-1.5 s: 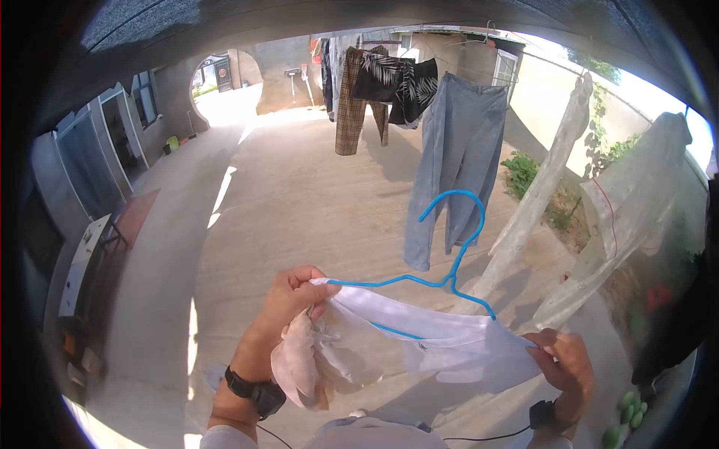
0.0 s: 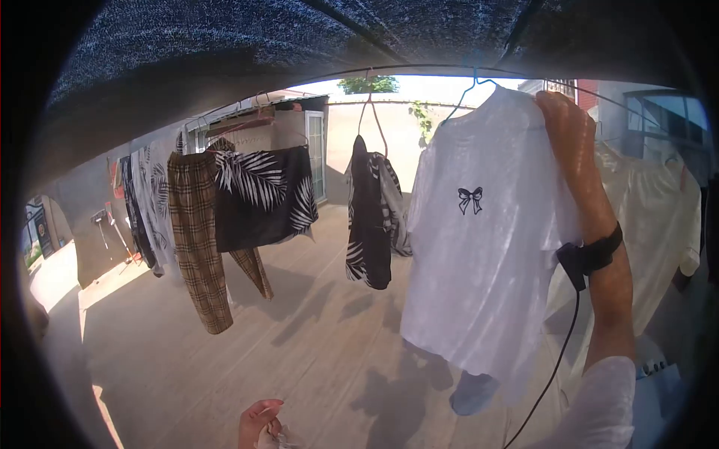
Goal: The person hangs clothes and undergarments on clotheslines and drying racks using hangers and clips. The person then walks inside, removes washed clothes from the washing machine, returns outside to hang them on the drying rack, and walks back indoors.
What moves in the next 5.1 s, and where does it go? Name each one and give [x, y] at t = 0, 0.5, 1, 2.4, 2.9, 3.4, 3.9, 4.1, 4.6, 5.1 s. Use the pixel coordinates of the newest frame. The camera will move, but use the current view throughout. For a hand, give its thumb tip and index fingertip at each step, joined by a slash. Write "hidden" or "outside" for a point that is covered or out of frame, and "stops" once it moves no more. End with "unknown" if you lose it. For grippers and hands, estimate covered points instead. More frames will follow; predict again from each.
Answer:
white T-shirt with bow print: [485, 230] [453, 189] [434, 237] [434, 237] hidden hidden hidden hidden hidden hidden
blue clothes hanger: [475, 85] [435, 89] hidden hidden hidden hidden hidden hidden hidden hidden
pale pink bra: [267, 440] [254, 432] [287, 432] [641, 420] hidden hidden hidden hidden hidden hidden
cream underwear: hidden hidden [322, 423] [617, 444] [654, 407] [695, 320] hidden hidden [706, 272] [708, 267]
left hand: [268, 409]/[276, 404] [259, 397]/[265, 395] [272, 368]/[282, 366] [643, 404]/[639, 402] [666, 389]/[663, 396] unknown
right hand: [543, 99]/[546, 96] [466, 98]/[467, 98] [426, 220]/[439, 183] unknown

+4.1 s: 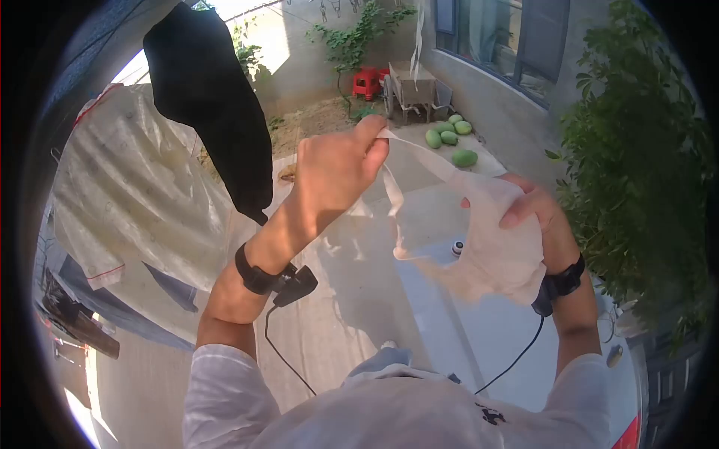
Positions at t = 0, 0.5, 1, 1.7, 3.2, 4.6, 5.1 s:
pale pink bra: [494, 241] [428, 206] [434, 149] [423, 84] [392, 109] [358, 137] [382, 180]
cream underwear: [343, 213] [330, 162] [310, 152] [321, 104] [315, 106] [291, 113] [329, 189]
left hand: [385, 146]/[384, 137] [362, 109]/[364, 111] [339, 80]/[362, 93] [366, 28]/[375, 41] [357, 28]/[356, 40] [313, 27]/[305, 32] [366, 157]/[355, 143]
right hand: [518, 218]/[475, 190] [483, 138]/[464, 158] [447, 65]/[442, 82] [401, 16]/[401, 33] outside/[379, 8] [381, 171]/[362, 159] [401, 169]/[378, 158]

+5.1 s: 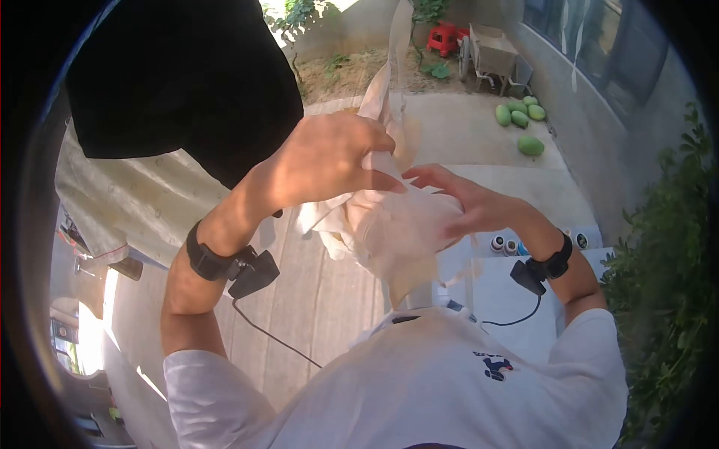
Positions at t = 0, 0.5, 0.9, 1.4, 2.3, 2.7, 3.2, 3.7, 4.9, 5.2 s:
pale pink bra: [402, 224] [378, 192] [372, 129] [457, 124] [431, 119] [453, 144] [461, 150] [428, 84] stops
cream underwear: [328, 222] [266, 202] [301, 158] [364, 92] [350, 102] [341, 128] [352, 127] [397, 109] [466, 192] [492, 199]
left hand: [389, 183]/[379, 157] [324, 163]/[296, 155] [346, 158]/[348, 92] outside/[435, 18] outside outside/[425, 2] outside outside/[390, 19] [501, 143]/[509, 144] [480, 149]/[488, 141]
right hand: [435, 210]/[412, 180] [477, 204]/[473, 209] [516, 131]/[498, 143] outside outside outside outside [437, 95]/[432, 62] [520, 131]/[507, 124] [558, 163]/[557, 181]

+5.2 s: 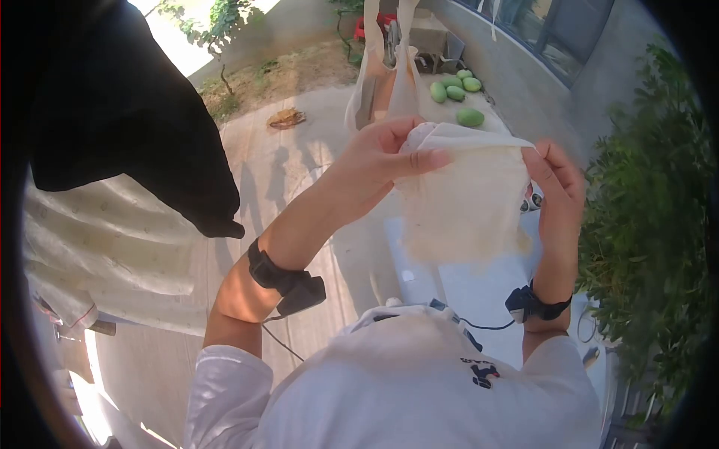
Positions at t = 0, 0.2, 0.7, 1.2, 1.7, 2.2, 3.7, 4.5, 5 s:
cream underwear: [463, 196] [450, 191] [440, 217] [467, 212] [449, 221] [493, 189] [496, 131] [371, 193] [298, 54]
left hand: [447, 150]/[449, 136] [424, 101]/[436, 111] [483, 166]/[479, 149] [448, 196]/[448, 200] [445, 163]/[444, 159] [402, 160]/[412, 145] [412, 99]/[408, 66] [293, 93]/[319, 74] outside
right hand: [526, 150]/[526, 167] [537, 174]/[541, 186] [485, 162]/[479, 141] [512, 154]/[501, 143] [498, 188]/[484, 178] [571, 163]/[568, 138] [584, 167]/[592, 142] [506, 125]/[484, 106] [325, 23]/outside

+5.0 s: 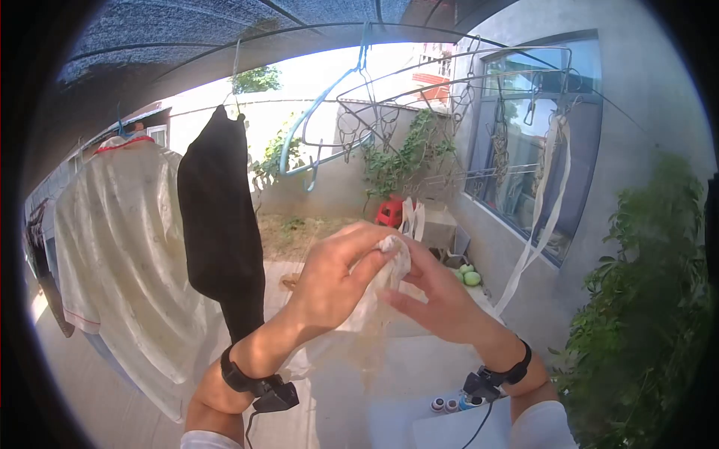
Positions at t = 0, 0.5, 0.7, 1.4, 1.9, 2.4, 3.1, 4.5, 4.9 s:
cream underwear: [371, 297] [405, 259] [408, 267] [531, 332] [523, 315] [468, 307] [448, 306] [441, 288] [412, 289]
metal clip drying rack: [461, 112] [461, 112] [471, 113] [478, 167] [482, 165] [469, 167] [485, 176] [488, 195] [494, 175]
left hand: [386, 253]/[397, 236] [386, 152]/[383, 162] [401, 164]/[403, 178] [522, 240]/[505, 244] [516, 220]/[507, 227] [469, 215]/[471, 211] [463, 238]/[453, 247] [449, 224]/[446, 219] [443, 213]/[438, 206]
right hand: [386, 288]/[390, 235] [414, 194]/[425, 190] [445, 203]/[435, 195] [564, 202]/[560, 218] [580, 221]/[595, 218] [477, 203]/[485, 203] [457, 203]/[460, 213] [459, 216]/[461, 218] [448, 305]/[439, 280]

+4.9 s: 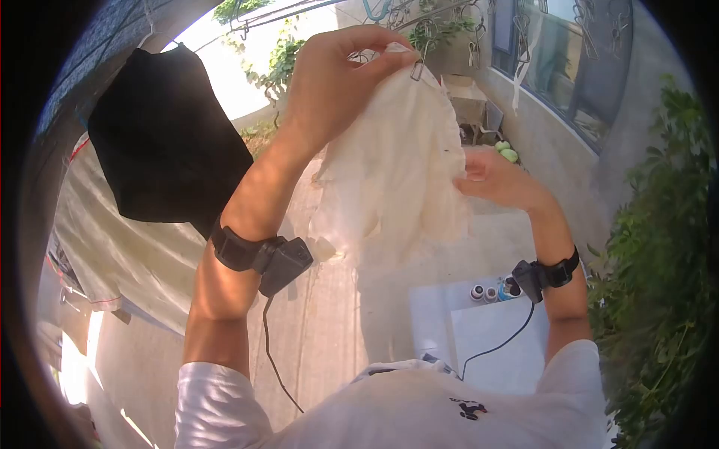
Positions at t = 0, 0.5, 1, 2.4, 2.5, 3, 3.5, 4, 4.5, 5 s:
cream underwear: [393, 163] [406, 149] [463, 183] [440, 157] [440, 156] [445, 165] [441, 162] [445, 166] [470, 134] [470, 134]
metal clip drying rack: [483, 17] [483, 17] [483, 17] outside outside outside [487, 1] [487, 10] [480, 14] hidden
left hand: [406, 54]/[400, 48] [336, 57]/[332, 50] [444, 122]/[436, 106] [411, 56]/[407, 66] [409, 56]/[405, 68] [416, 80]/[417, 76] [421, 82]/[421, 75] [427, 73]/[423, 63] [331, 151]/[330, 135] [324, 415]/[316, 405]
right hand: [454, 182]/[439, 150] [510, 137]/[502, 128] [453, 104]/[454, 99] [412, 34]/[401, 43] [415, 31]/[408, 42] [441, 34]/[445, 50] [452, 42]/[453, 49] [456, 51]/[463, 59] [540, 99]/[555, 75] [405, 354]/[398, 345]

